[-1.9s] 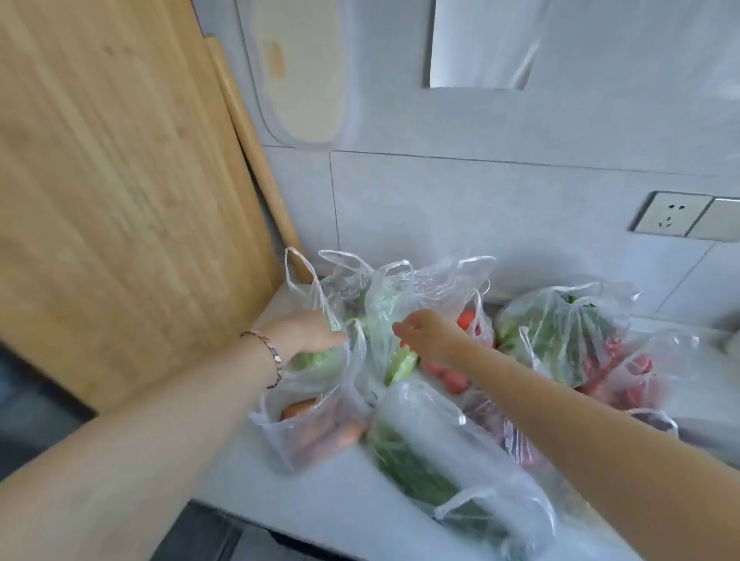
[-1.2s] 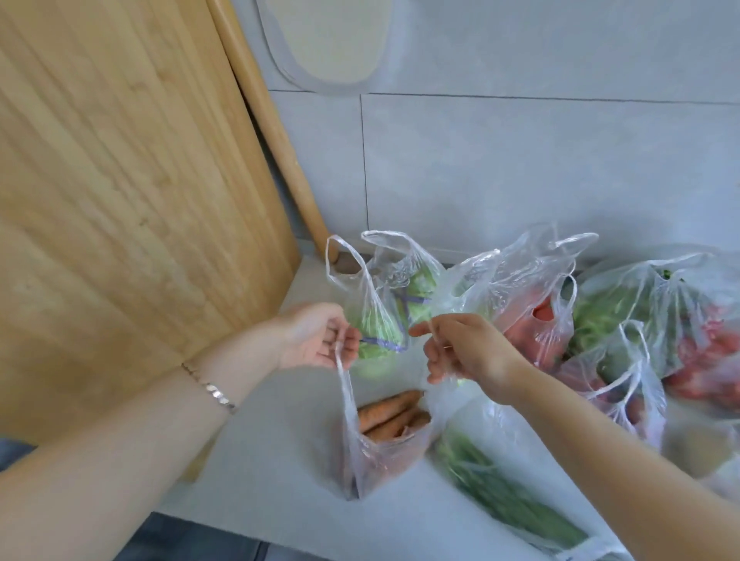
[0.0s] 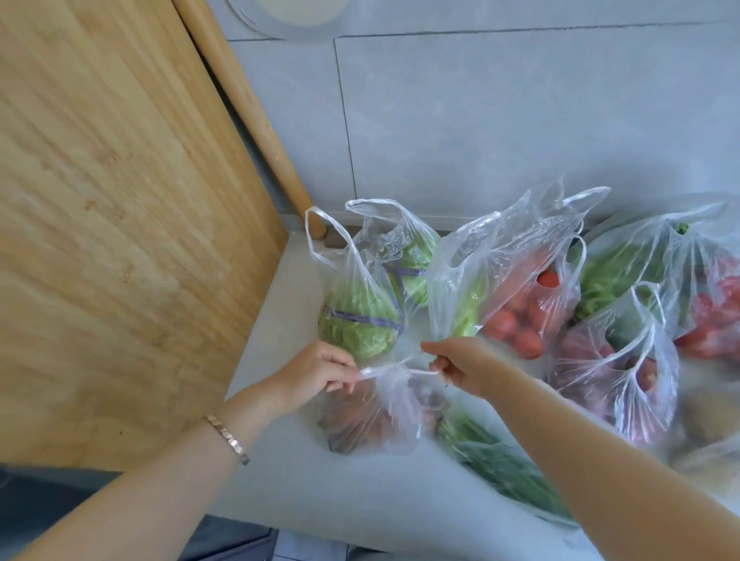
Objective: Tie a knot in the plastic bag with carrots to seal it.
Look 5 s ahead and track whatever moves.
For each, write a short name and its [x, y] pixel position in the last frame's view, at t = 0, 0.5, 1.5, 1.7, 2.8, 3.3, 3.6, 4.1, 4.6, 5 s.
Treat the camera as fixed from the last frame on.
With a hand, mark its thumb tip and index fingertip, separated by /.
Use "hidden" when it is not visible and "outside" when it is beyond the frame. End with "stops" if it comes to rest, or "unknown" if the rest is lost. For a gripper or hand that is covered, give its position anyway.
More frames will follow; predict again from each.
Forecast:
left hand: [363, 376]/[351, 393] [377, 446]/[380, 373] [371, 360]/[335, 372] [349, 379]/[318, 393] [367, 326]/[354, 345] [404, 325]/[415, 312] [385, 343]/[387, 324] [399, 355]/[399, 364] [390, 354]/[391, 370] [384, 359]/[382, 373]
right hand: [420, 353]/[433, 352] [377, 428]/[380, 375] [427, 354]/[452, 358] [437, 385]/[455, 381] [385, 345]/[377, 353] [380, 350]/[399, 376] [389, 347]/[384, 358] [399, 348]/[395, 361] [393, 351]/[419, 347] [391, 363]/[373, 356]

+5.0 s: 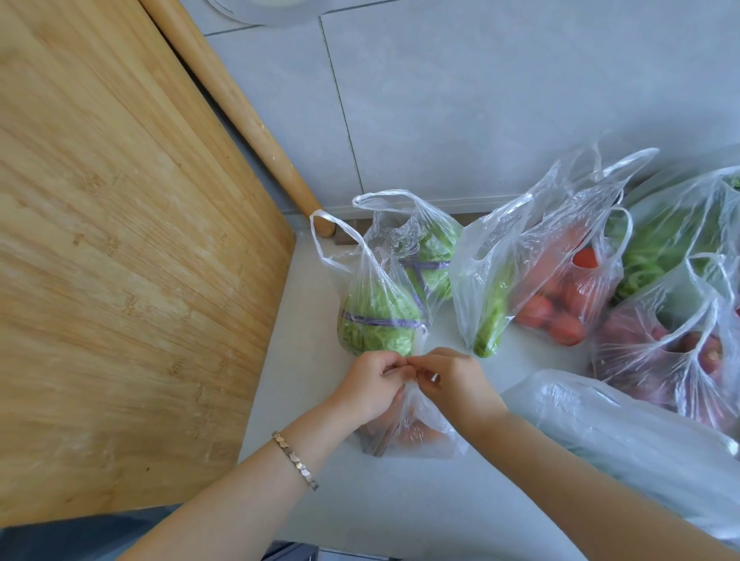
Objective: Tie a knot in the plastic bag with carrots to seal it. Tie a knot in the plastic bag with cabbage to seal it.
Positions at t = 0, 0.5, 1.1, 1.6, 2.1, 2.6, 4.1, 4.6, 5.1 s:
clear plastic bag of carrots: [410, 426] [415, 427] [422, 427] [417, 432] [427, 423] [398, 418] [392, 416] stops
clear plastic bag of two cabbages: [399, 290] [399, 290] [399, 290] [399, 290] [399, 290] [399, 290] [401, 327] [405, 325] [400, 314]
left hand: [412, 366]/[412, 383] [415, 365]/[413, 389] [422, 375]/[427, 384] [410, 376]/[417, 385] [427, 421]/[420, 397] [332, 397]/[350, 404] [404, 290]/[412, 229] [419, 286]/[409, 283] [383, 315]/[352, 333]
right hand: [420, 369]/[400, 363] [416, 373]/[412, 368] [425, 393]/[417, 380] [432, 408]/[432, 415] [467, 392]/[442, 379] [439, 308]/[416, 312] [401, 284]/[379, 270] [400, 279]/[428, 273] [423, 254]/[433, 263]

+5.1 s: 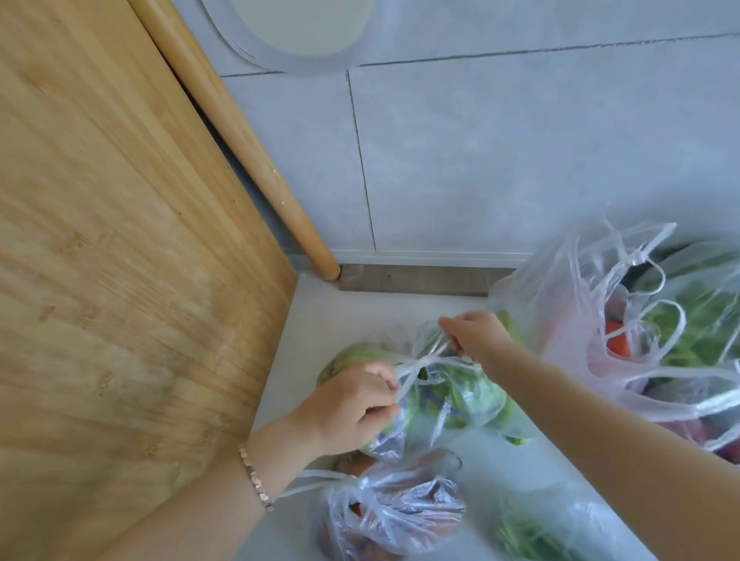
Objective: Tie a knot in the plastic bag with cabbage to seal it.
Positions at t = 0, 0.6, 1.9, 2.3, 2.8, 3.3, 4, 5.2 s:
left hand: [397, 400]/[361, 421] [388, 357]/[382, 356] [393, 355]/[383, 352] [382, 372]/[356, 386] [361, 308]/[372, 311] [417, 330]/[415, 333] [404, 311]/[404, 314] [411, 353]/[414, 356]
right hand: [441, 323]/[454, 338] [389, 325]/[402, 318] [401, 352]/[415, 337] [438, 316]/[455, 317] [456, 305]/[455, 308] [425, 321]/[426, 308] [401, 337]/[399, 355] [411, 343]/[411, 350]

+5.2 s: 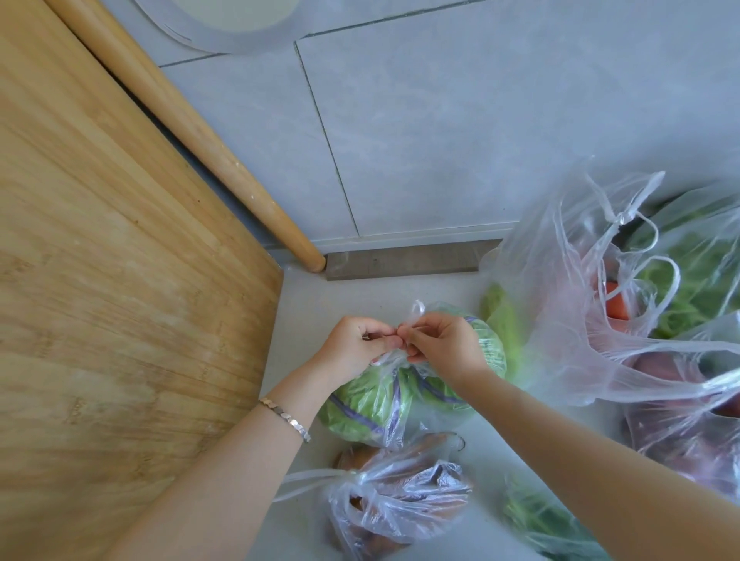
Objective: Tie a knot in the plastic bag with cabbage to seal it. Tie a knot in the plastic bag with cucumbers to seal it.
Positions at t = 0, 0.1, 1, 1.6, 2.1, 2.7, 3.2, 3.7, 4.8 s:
clear plastic bag of two cabbages: [410, 382] [410, 381] [404, 382] [405, 388] [405, 381] [405, 377] [404, 380] [415, 396] [415, 396]
clear plastic bag of cucumbers: [553, 520] [553, 520] [553, 520] [553, 520] [553, 520] [553, 520] [553, 520] outside outside
left hand: [400, 340]/[404, 343] [399, 341]/[401, 346] [402, 338]/[403, 347] [395, 337]/[397, 336] [396, 337]/[399, 340] [391, 341]/[394, 348] [383, 325]/[402, 311] [640, 520]/[632, 425] [466, 397]/[469, 416]
right hand: [398, 329]/[399, 338] [405, 328]/[402, 340] [405, 338]/[391, 337] [401, 347]/[410, 339] [403, 350]/[392, 346] [446, 398]/[433, 385] [433, 351]/[415, 346] [715, 509]/[711, 451] [724, 475]/[670, 435]

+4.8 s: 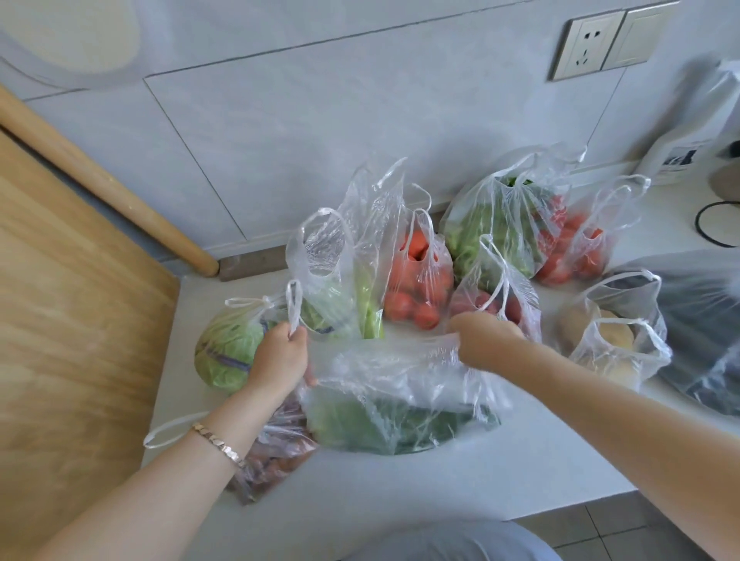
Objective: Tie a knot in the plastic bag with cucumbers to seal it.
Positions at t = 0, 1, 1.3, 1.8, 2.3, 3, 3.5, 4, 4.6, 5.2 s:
clear plastic bag of cucumbers: [399, 399] [394, 409] [398, 412] [409, 423] [414, 430] [418, 427] [419, 429] [418, 421] [423, 428] [409, 413]
left hand: [299, 321]/[307, 338] [317, 312]/[314, 330] [320, 304]/[329, 323] [393, 341]/[393, 350] [397, 348]/[410, 365] [386, 368]/[399, 351] [382, 359]/[400, 382] [383, 386]/[390, 376] [388, 400]/[396, 398] [345, 360]/[350, 375]
right hand: [469, 339]/[448, 328] [477, 412]/[420, 368] [426, 396]/[429, 387] [411, 344]/[417, 361] [414, 344]/[408, 358] [413, 388]/[407, 398] [403, 367]/[394, 377] [401, 421]/[427, 399] [417, 432]/[424, 394] [471, 354]/[482, 377]

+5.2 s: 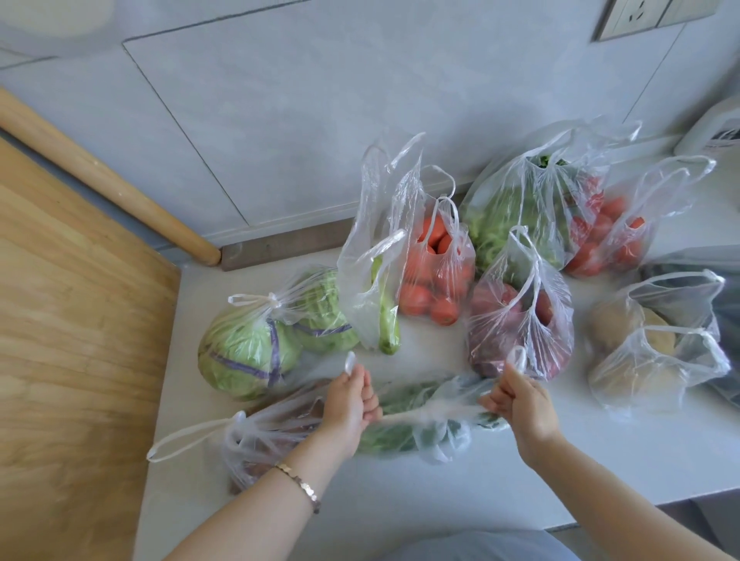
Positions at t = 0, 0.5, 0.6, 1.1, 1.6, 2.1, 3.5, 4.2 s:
clear plastic bag of cucumbers: [428, 416] [444, 439] [444, 438] [437, 441] [412, 455] [403, 454] [438, 461] [436, 460]
left hand: [360, 363]/[366, 382] [463, 402]/[441, 409] [462, 401]/[442, 417] [427, 374]/[417, 398] [411, 330]/[422, 356] [436, 378]/[432, 374] [435, 416]/[425, 433] [427, 411]/[435, 425]
right hand: [499, 360]/[514, 389] [441, 335]/[420, 363] [441, 339]/[415, 360] [420, 395]/[416, 416] [414, 425]/[421, 438] [416, 411]/[421, 433] [434, 424]/[426, 419] [429, 418]/[418, 422]

